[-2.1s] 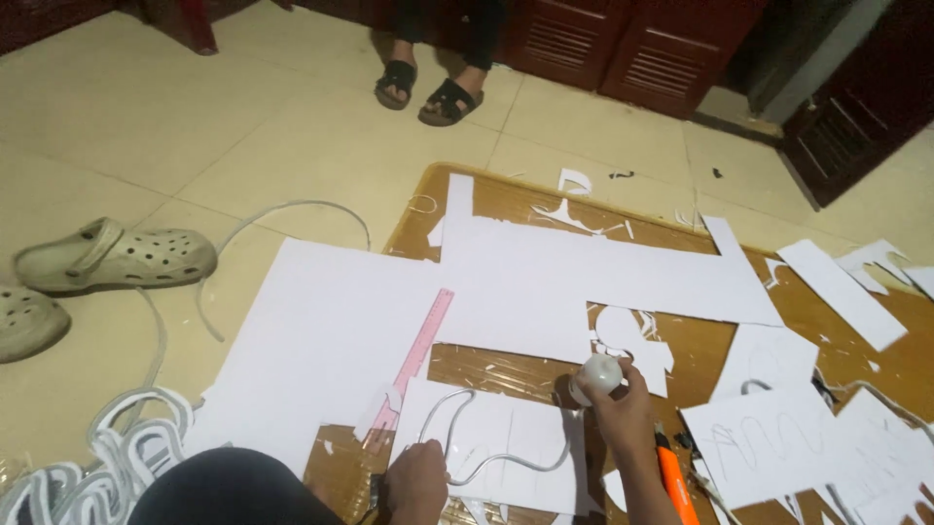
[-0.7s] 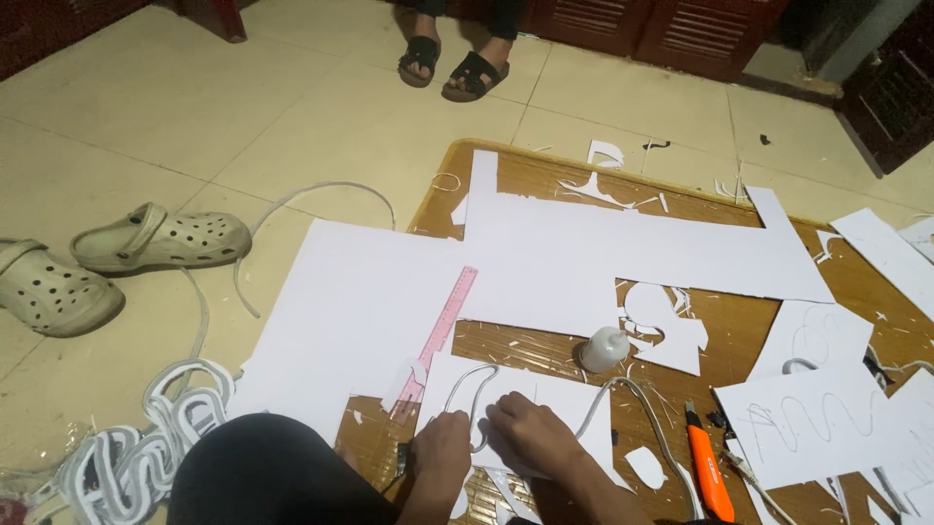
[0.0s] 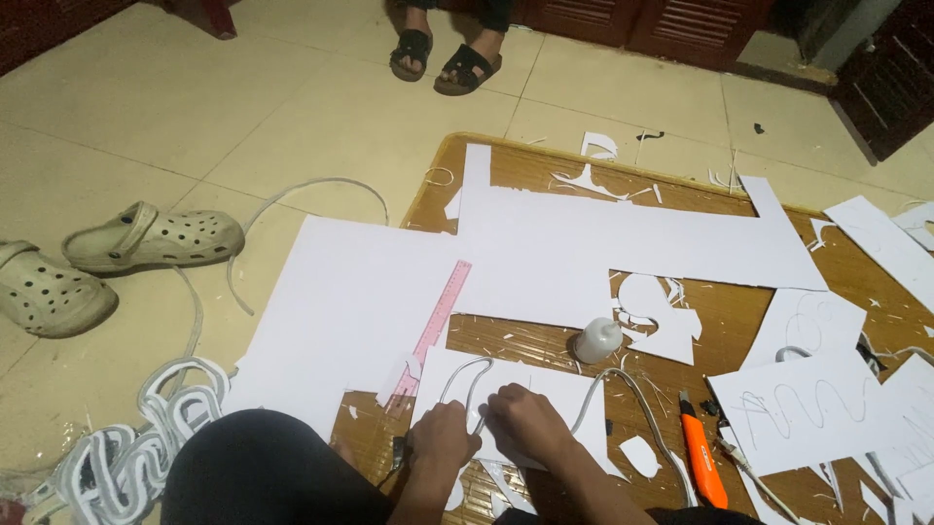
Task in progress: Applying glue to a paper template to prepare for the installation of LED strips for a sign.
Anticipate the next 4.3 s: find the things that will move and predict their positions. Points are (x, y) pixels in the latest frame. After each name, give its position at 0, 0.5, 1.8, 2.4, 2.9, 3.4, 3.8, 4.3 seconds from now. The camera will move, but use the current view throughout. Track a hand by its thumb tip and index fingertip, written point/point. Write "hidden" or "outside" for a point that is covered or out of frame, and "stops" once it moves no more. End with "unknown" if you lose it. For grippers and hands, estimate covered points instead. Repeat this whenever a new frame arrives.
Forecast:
left hand: (465, 440)/(455, 432) (468, 440)/(456, 431) (468, 436)/(455, 428) (468, 437)/(453, 424) (475, 437)/(452, 426) (482, 431)/(451, 424) (474, 436)/(452, 427) (482, 435)/(454, 426)
right hand: (486, 411)/(494, 422) (487, 411)/(493, 420) (494, 410)/(495, 411) (509, 407)/(503, 403) (512, 405)/(510, 396) (507, 405)/(519, 387) stops

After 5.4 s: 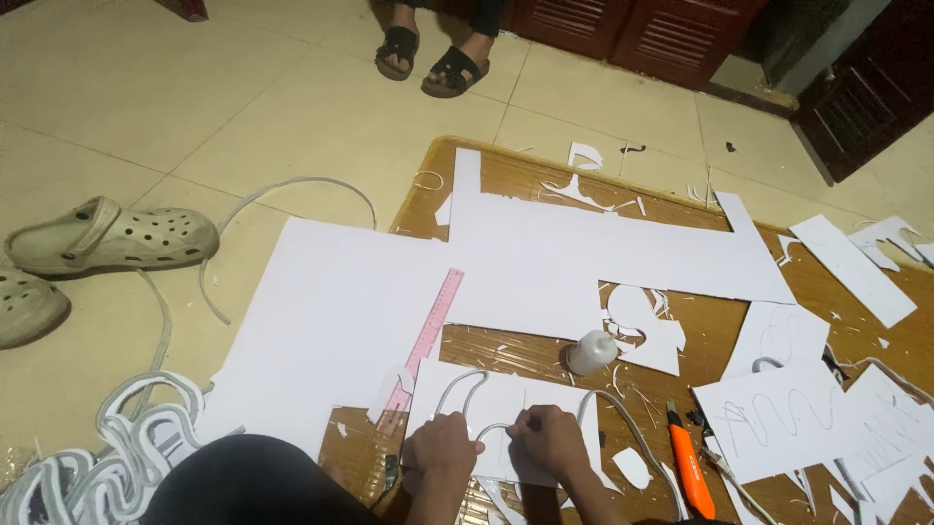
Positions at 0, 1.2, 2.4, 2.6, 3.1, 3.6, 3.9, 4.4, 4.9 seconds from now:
white glue bottle: (593, 351) (593, 351) (593, 351) (593, 351) (593, 351) (602, 354) (598, 375) (522, 467) (516, 458)
flexible LED strip: (582, 404) (556, 427) (555, 426) (556, 428) (532, 433) (540, 442) (543, 446) (543, 426) (538, 424)
left hand: (479, 446)/(454, 437) (483, 451)/(454, 449) (484, 452)/(457, 449) (479, 455)/(455, 419) (477, 441)/(470, 427) (476, 447)/(469, 434) (470, 433)/(470, 436) (479, 439)/(465, 426) (476, 434)/(461, 422)
right hand: (515, 431)/(520, 435) (509, 437)/(505, 453) (499, 477)/(502, 463) (498, 480)/(503, 470) (544, 442)/(537, 435) (576, 360)/(612, 347) (577, 389)/(610, 368) (513, 484)/(538, 463) (507, 472)/(534, 459)

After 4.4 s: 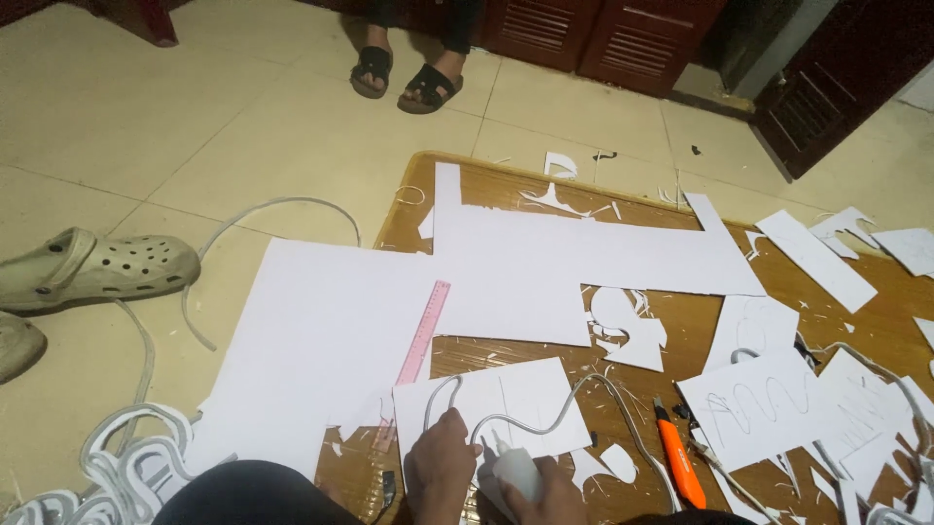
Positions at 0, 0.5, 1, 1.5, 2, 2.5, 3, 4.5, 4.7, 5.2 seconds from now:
white glue bottle: (517, 472) (510, 464) (510, 465) (509, 465) (509, 469) (509, 469) (507, 469) (565, 412) (557, 343) (518, 308)
flexible LED strip: (534, 430) (530, 429) (533, 430) (531, 432) (532, 431) (532, 430) (532, 430) (528, 421) (520, 409) (538, 426)
right hand: (508, 490)/(532, 468) (502, 479)/(528, 464) (502, 474)/(527, 460) (500, 477)/(523, 465) (498, 480)/(526, 469) (502, 482)/(524, 471) (500, 483)/(523, 474) (554, 420)/(571, 410) (540, 357)/(565, 337) (505, 321)/(528, 298)

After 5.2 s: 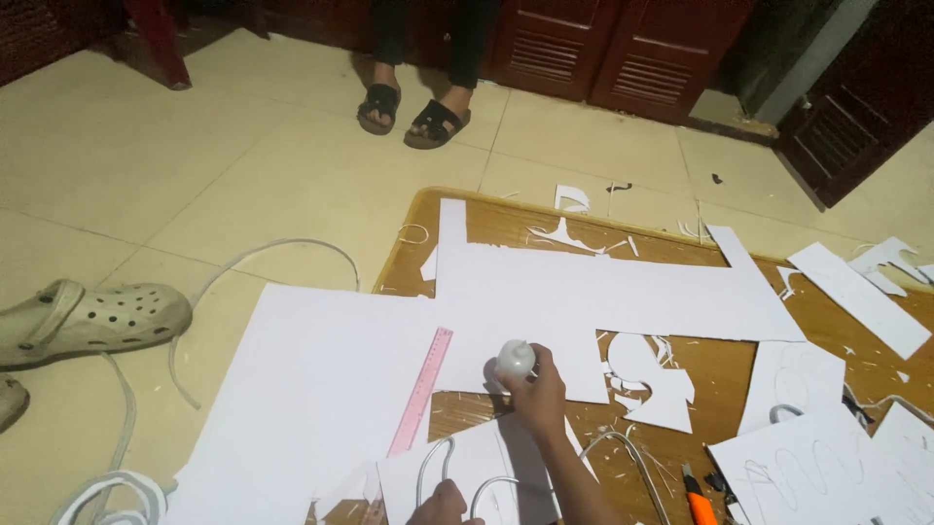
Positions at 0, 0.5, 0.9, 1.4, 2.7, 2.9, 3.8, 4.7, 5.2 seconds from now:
flexible LED strip: (540, 490) (510, 478) (505, 490) (498, 491) (492, 488) (487, 489) (487, 489) (562, 481) (565, 480)
left hand: (479, 517)/(456, 504) (465, 513)/(450, 505) (470, 508)/(458, 516) (466, 497)/(462, 506) (467, 485)/(461, 496) (467, 485)/(462, 493) (468, 486)/(464, 498) (490, 478)/(457, 477) (485, 476)/(457, 473)
right hand: (501, 377)/(527, 349) (516, 501)/(515, 484) (515, 509)/(512, 500) (512, 513)/(508, 502) (499, 499)/(491, 507) (494, 501)/(490, 508) (493, 502)/(490, 506) (498, 509)/(499, 512) (491, 524)/(507, 522)

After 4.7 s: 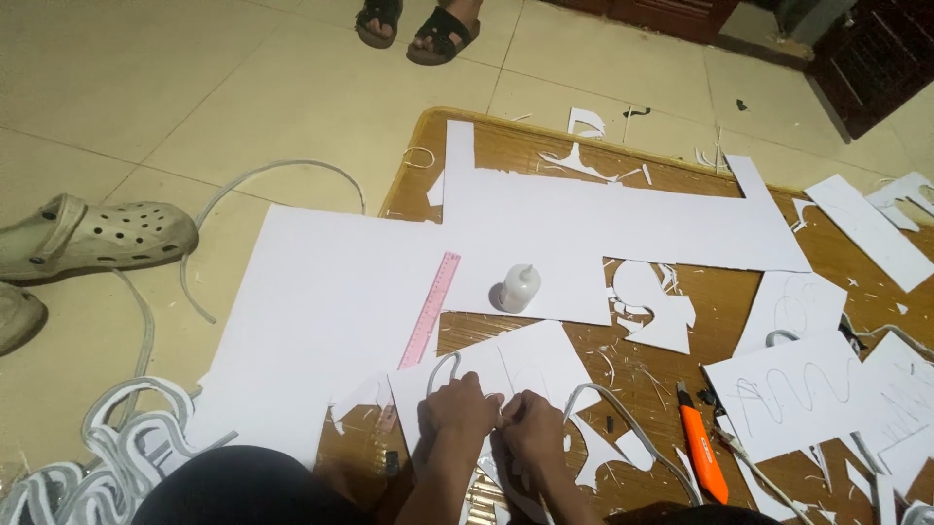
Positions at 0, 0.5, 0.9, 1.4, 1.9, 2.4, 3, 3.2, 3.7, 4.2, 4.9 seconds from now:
small white template board: (495, 385) (494, 387) (496, 388) (496, 388) (493, 387) (491, 389) (493, 390) (492, 389) (488, 394) (493, 394) (486, 404)
flexible LED strip: (569, 400) (572, 399) (572, 402) (574, 401) (527, 442) (516, 426) (509, 423) (513, 420) (532, 425) (542, 427) (532, 447)
left hand: (500, 396)/(468, 396) (496, 395)/(468, 392) (497, 396)/(469, 395) (505, 409)/(469, 395) (503, 408)/(469, 398) (504, 410)/(463, 394) (507, 413)/(464, 398) (504, 411)/(463, 396) (506, 413)/(465, 407) (493, 416)/(459, 420) (462, 427)/(437, 420)
right hand: (507, 423)/(508, 426) (501, 436)/(517, 434) (507, 440)/(515, 442) (508, 440)/(514, 446) (545, 444)/(538, 439) (541, 416)/(535, 406) (520, 400)/(519, 398) (521, 399)/(524, 405) (560, 402)/(558, 388) (573, 423)/(592, 394) (576, 451)/(591, 421)

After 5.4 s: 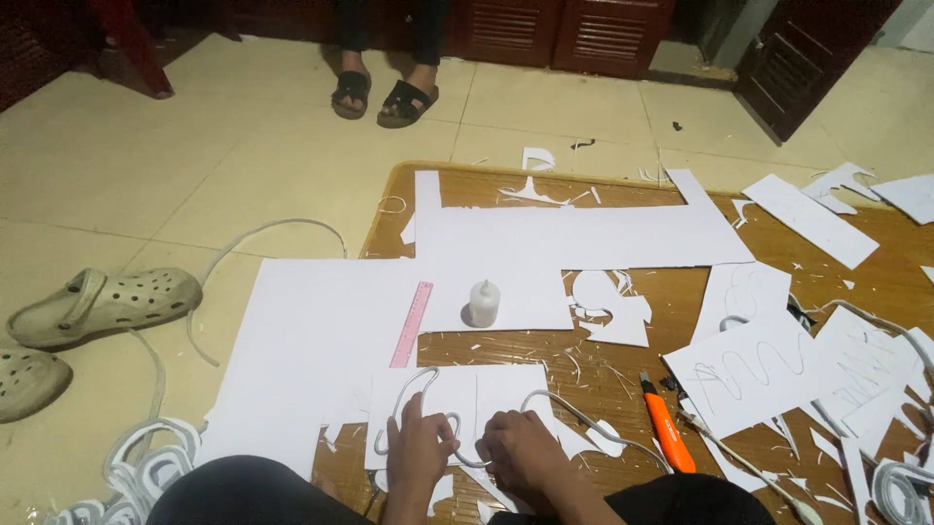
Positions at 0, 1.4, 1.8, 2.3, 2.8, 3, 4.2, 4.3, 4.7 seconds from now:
white glue bottle: (483, 303) (508, 430) (498, 453) (494, 456) stops
flexible LED strip: (482, 464) (526, 400) (525, 405) stops
right hand: (495, 467)/(490, 456) (508, 458)/(519, 423) (500, 475)/(510, 439) (493, 478)/(503, 443) (492, 482)/(502, 450) (492, 478)/(505, 448) (495, 482)/(501, 452) stops

